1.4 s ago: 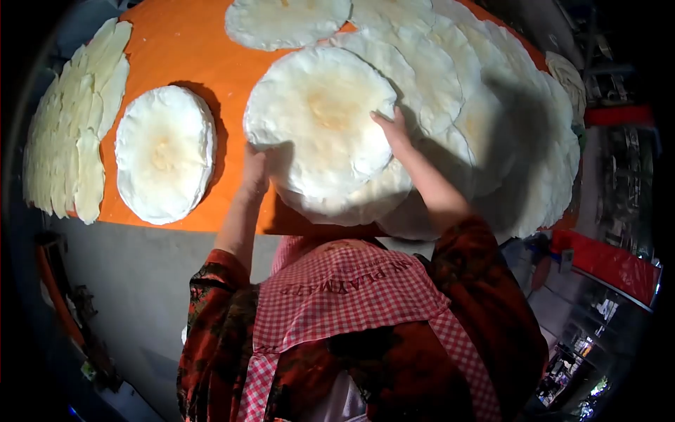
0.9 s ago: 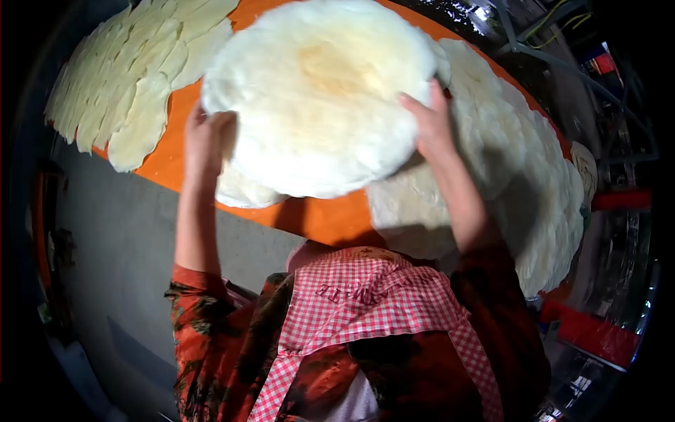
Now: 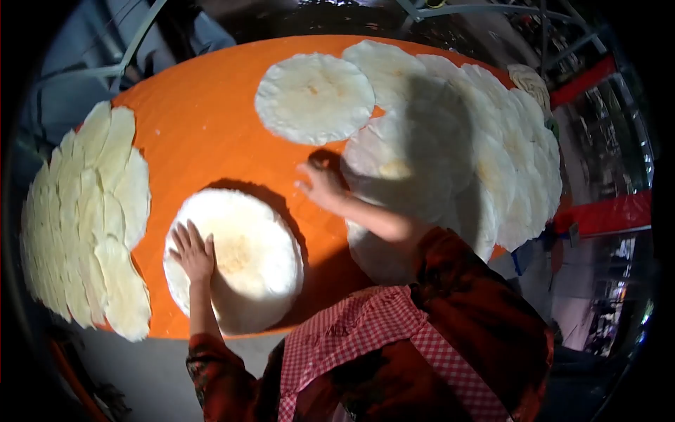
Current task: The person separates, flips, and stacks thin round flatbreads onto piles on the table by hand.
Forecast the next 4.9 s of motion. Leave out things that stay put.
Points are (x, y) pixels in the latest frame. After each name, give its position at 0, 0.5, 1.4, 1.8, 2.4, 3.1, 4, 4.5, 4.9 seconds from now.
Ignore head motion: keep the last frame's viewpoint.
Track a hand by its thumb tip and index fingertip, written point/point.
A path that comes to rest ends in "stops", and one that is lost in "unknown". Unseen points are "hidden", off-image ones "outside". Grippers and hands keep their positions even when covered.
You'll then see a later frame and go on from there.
round flatbreads with orange-spotted top: (314, 98) (311, 93) (405, 153) (414, 156) (425, 221) (464, 227) (527, 173) (430, 144) (439, 144)
left hand: (209, 237)/(188, 222) (330, 192)/(324, 182) (354, 264)/(349, 257) (377, 291)/(372, 288) (373, 281)/(373, 279) (439, 274)/(437, 273) (493, 220)/(479, 207) (425, 190)/(415, 184) (435, 190)/(423, 183)
right hand: (297, 187)/(300, 172) (347, 81)/(350, 79) (444, 162)/(442, 161) (438, 161)/(438, 159) (453, 234)/(451, 230) (494, 223)/(498, 218) (566, 172)/(560, 160) (459, 143)/(464, 139) (474, 118)/(466, 108)

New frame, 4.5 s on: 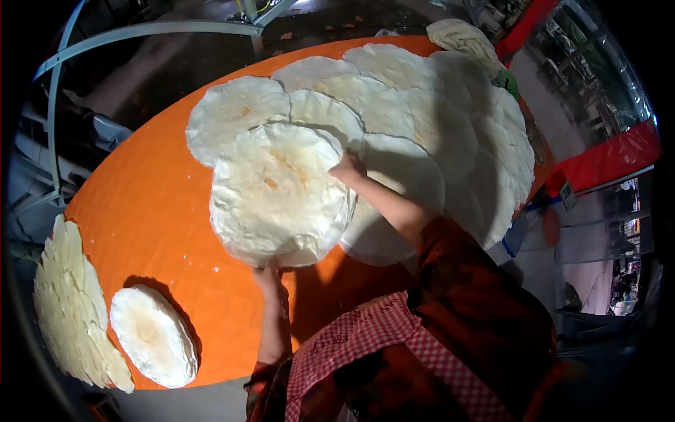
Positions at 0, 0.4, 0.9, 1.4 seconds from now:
round flatbreads with orange-spotted top: (280, 192) (268, 198) (229, 124) (241, 122)
left hand: (273, 257)/(265, 249) (278, 257)/(272, 248) (245, 220)/(234, 216) (252, 218)/(240, 213)
right hand: (330, 169)/(340, 159) (269, 165)/(259, 153) (269, 97)/(271, 91) (273, 99)/(274, 98)

